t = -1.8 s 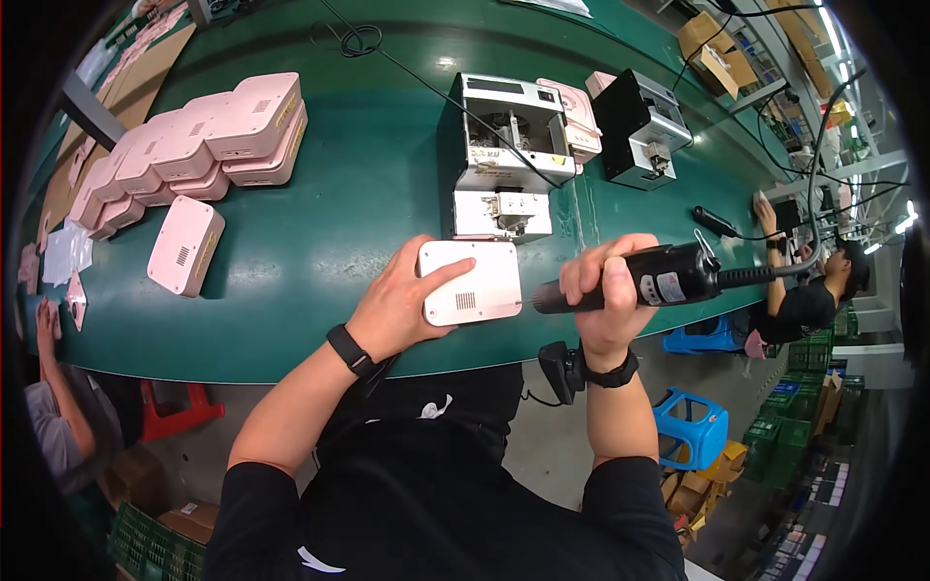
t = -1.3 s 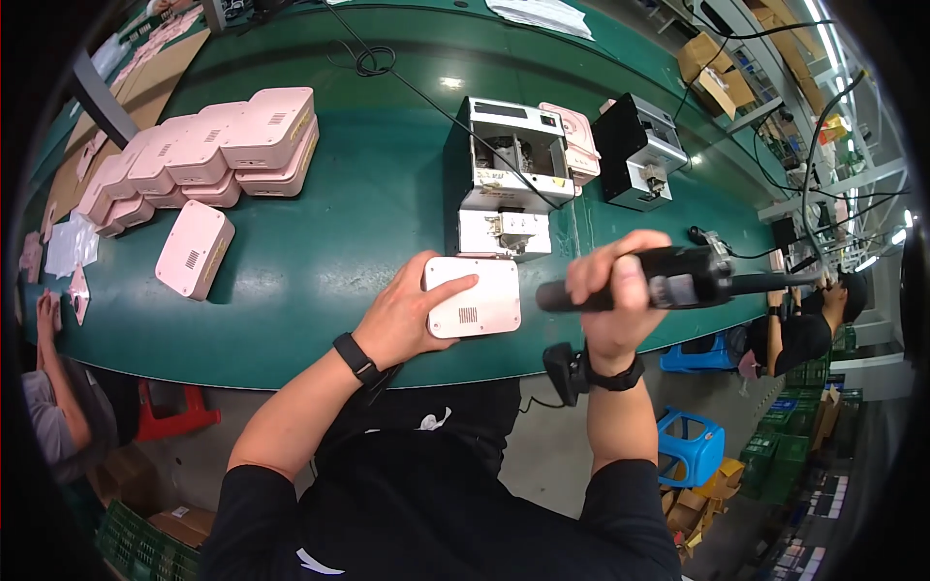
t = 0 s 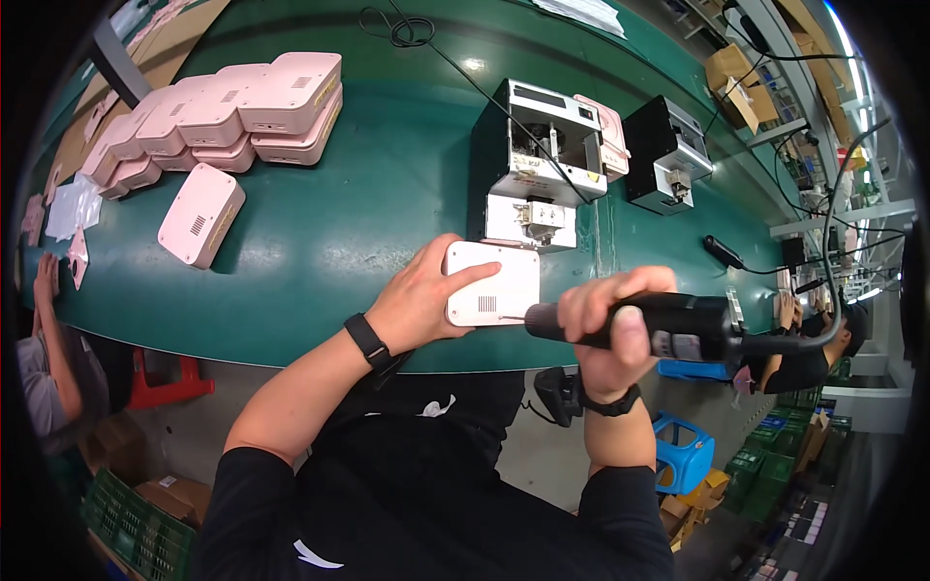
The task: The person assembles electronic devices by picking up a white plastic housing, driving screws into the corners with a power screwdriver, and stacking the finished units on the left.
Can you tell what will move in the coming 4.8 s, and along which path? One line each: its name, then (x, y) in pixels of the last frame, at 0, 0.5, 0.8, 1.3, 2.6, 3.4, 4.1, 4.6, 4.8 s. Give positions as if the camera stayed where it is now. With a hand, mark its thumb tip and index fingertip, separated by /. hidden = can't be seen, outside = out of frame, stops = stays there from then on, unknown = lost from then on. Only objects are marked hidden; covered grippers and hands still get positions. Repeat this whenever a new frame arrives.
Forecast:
black power screwdriver: (642, 324) (630, 323) (671, 219) (620, 325) (637, 304) (651, 290) (668, 216) (653, 226) (647, 230)
pale pink plastic housing: (493, 283) (497, 285) (504, 289) (495, 284) (616, 88) stops
pale pink plastic housing: (201, 215) (201, 215) (201, 215) (201, 215) (201, 215) (344, 231) (490, 291) stops
left hand: (470, 321)/(500, 267) (472, 324)/(502, 269) (475, 326)/(505, 271) (478, 324)/(505, 268) (378, 177)/(374, 157) (362, 304)/(322, 239) (467, 337)/(490, 283) stops
right hand: (620, 310)/(620, 284) (614, 313)/(618, 284) (667, 188)/(665, 178) (587, 326)/(591, 281) (638, 282)/(644, 274) (639, 269)/(647, 258) (657, 182)/(652, 179) unknown

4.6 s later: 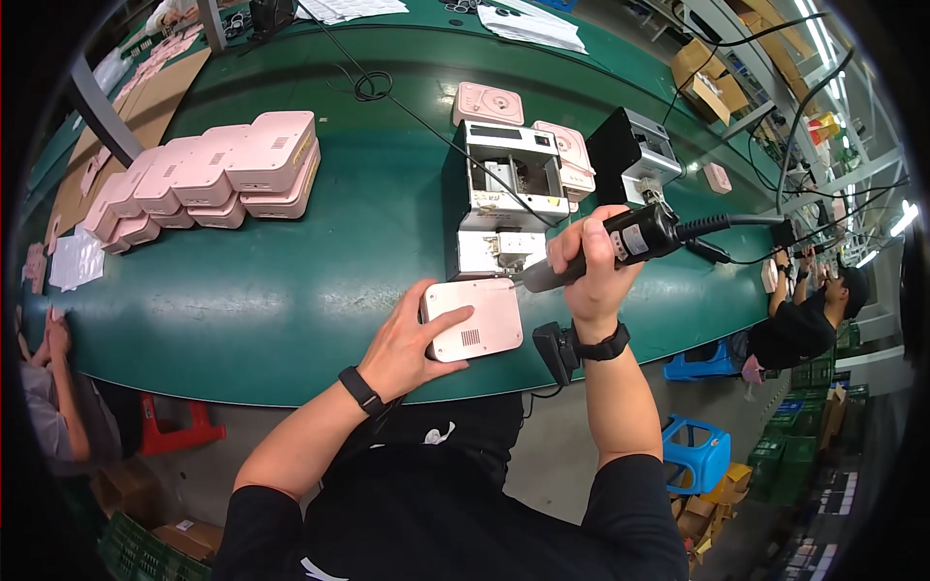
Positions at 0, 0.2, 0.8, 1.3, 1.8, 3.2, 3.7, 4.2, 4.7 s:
black power screwdriver: (609, 239) (605, 244) (623, 231) (591, 243) (621, 256) (625, 269) (612, 292) (584, 323) (623, 239)
pale pink plastic housing: (472, 320) (472, 319) (481, 318) (483, 320) (487, 327) (457, 330) (434, 320) stops
left hand: (458, 363)/(471, 311) (459, 363)/(471, 310) (466, 361)/(480, 309) (469, 362)/(486, 312) (471, 367)/(488, 317) (442, 372)/(457, 325) (422, 364)/(432, 312) (421, 364)/(432, 313) unknown

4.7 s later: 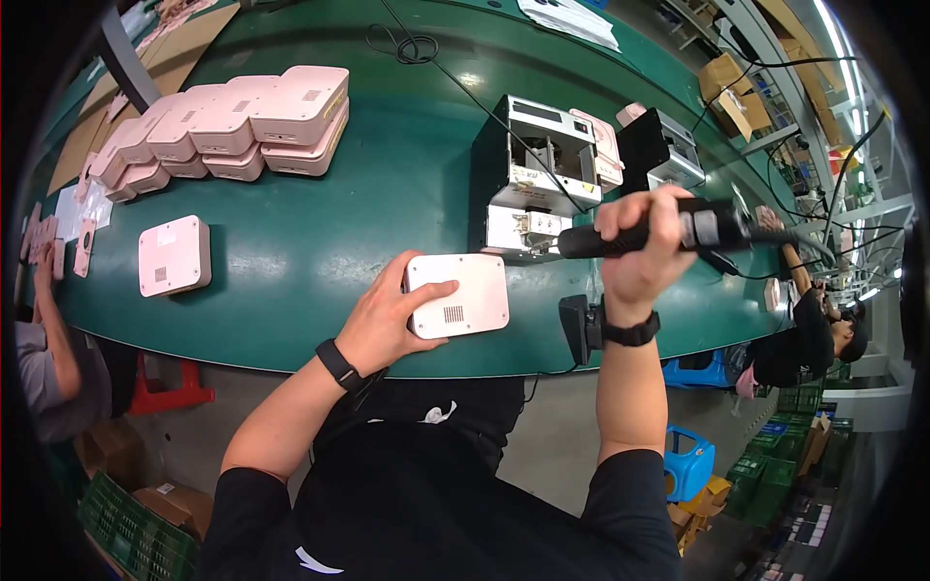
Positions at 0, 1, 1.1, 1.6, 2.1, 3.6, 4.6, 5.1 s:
black power screwdriver: (658, 231) (610, 322) (588, 327) (585, 331) (651, 224) (639, 332) (640, 306) (658, 222)
pale pink plastic housing: (454, 293) (451, 292) (453, 292) (455, 293) (493, 302) (370, 255) (490, 64) (490, 64)
pale pink plastic housing: (174, 256) (174, 256) (174, 256) (174, 256) (174, 256) (174, 256) (296, 280) (490, 314)
right hand: (669, 203)/(662, 192) (615, 320)/(600, 283) (577, 328)/(575, 291) (579, 328)/(578, 292) (654, 197)/(643, 188) (641, 305)/(645, 298) (635, 284)/(638, 281) (646, 193)/(644, 186)

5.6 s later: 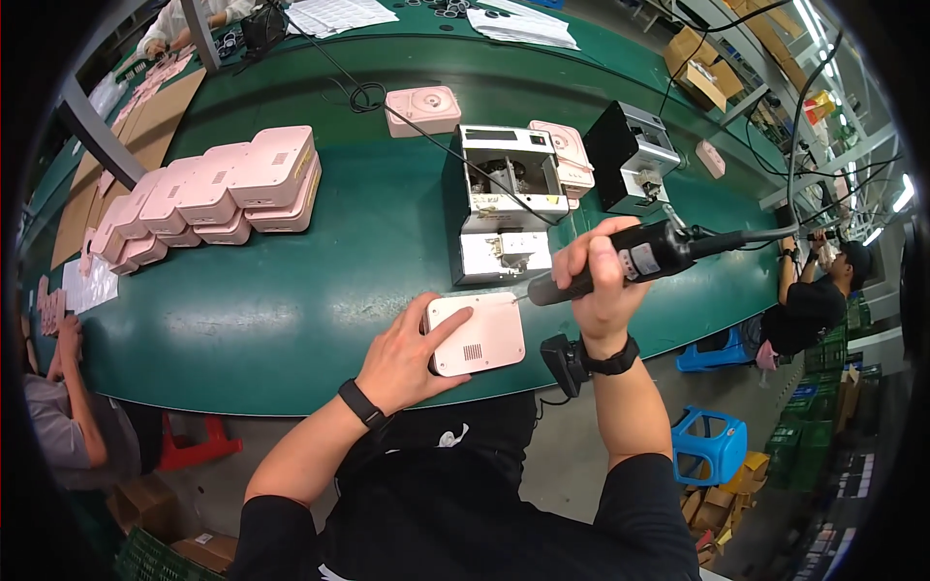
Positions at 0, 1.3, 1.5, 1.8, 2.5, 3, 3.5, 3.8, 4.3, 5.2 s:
black power screwdriver: (618, 261) (588, 236) (584, 235) (597, 239) (568, 249) (562, 249) (616, 220) (630, 295) (612, 312) (605, 315)
pale pink plastic housing: (475, 333) (489, 321) (487, 321) (488, 322) (503, 322) (502, 323) (481, 319) (468, 317) stops
left hand: (460, 379)/(469, 311) (474, 363)/(486, 299) (470, 362)/(484, 299) (471, 362)/(484, 299) (494, 360)/(504, 305) (491, 360)/(503, 304) unknown
right hand: (598, 239)/(597, 230) (564, 215)/(564, 212) (557, 220)/(558, 217) (580, 210)/(580, 208) (532, 236)/(538, 224) (540, 231)/(544, 219) (599, 197)/(597, 190) (617, 278)/(615, 263) (589, 300)/(591, 288) (588, 305)/(584, 279)

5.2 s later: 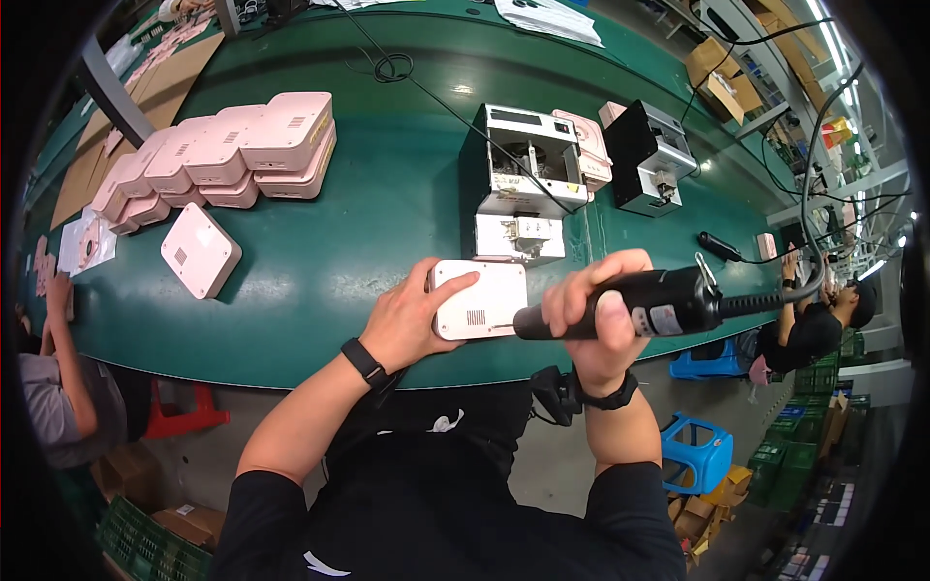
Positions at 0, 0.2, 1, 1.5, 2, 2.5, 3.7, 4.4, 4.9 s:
black power screwdriver: (625, 308) (616, 319) (598, 324) (651, 232) (604, 323) (560, 344) (628, 309) (635, 316) (644, 217)
pale pink plastic housing: (480, 299) (480, 299) (475, 293) (490, 308) (484, 303) (480, 302) (373, 226) (492, 73) (492, 73)
pale pink plastic housing: (201, 251) (201, 251) (201, 251) (201, 251) (201, 251) (201, 251) (201, 251) (266, 271) (469, 322)
left hand: (456, 339)/(476, 277) (459, 340)/(477, 279) (459, 339)/(477, 278) (471, 345)/(489, 285) (476, 343)/(493, 283) (478, 345)/(493, 285) (348, 243)/(394, 274) (296, 308)/(289, 255) (450, 372)/(495, 347)
right hand: (609, 296)/(606, 270) (594, 318)/(595, 286) (571, 321)/(576, 294) (648, 198)/(641, 192) (592, 324)/(586, 286) (497, 354)/(522, 311) (624, 285)/(625, 284) (634, 296)/(633, 290) (627, 185)/(625, 181)

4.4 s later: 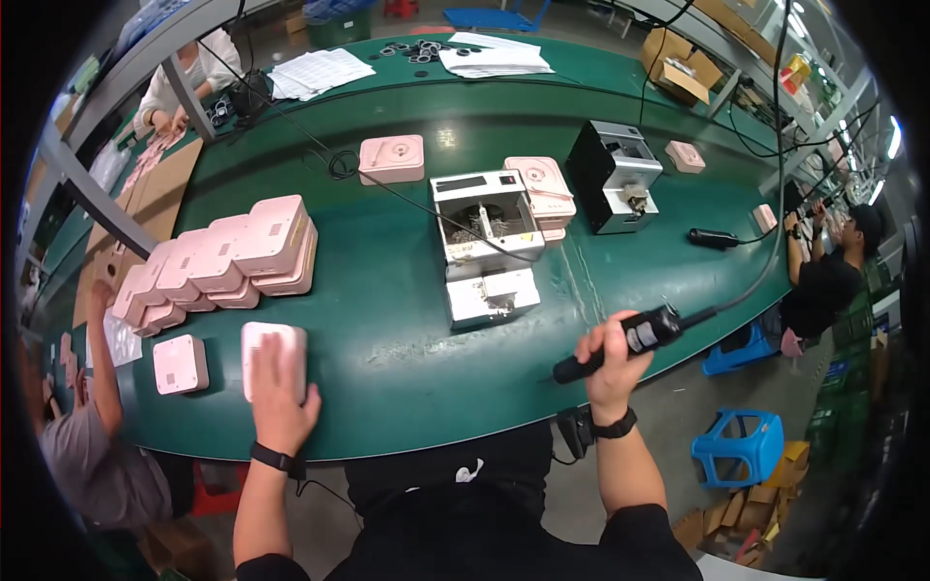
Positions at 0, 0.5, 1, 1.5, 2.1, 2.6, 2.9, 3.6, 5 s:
black power screwdriver: (622, 343) (590, 252) (569, 281) (533, 267) (573, 244) (540, 273) (542, 274) (539, 285) (606, 299)
pale pink plastic housing: (273, 362) (445, 386) (437, 382) (438, 382) (476, 375) (473, 372) (475, 373) (486, 367) (455, 361)
left hand: (311, 387)/(295, 343) (456, 427)/(490, 398) (445, 419)/(450, 361) (447, 420)/(453, 362) (481, 405)/(491, 352) (482, 405)/(493, 351) (484, 405)/(494, 352) (496, 402)/(509, 347) (459, 397)/(470, 341)
right hand: (617, 323)/(616, 317) (564, 226)/(564, 222) (539, 265)/(538, 256) (492, 268)/(501, 266) (545, 227)/(547, 228) (503, 269)/(508, 267) (509, 268)/(516, 263) (501, 274)/(506, 261) (581, 282)/(580, 271)

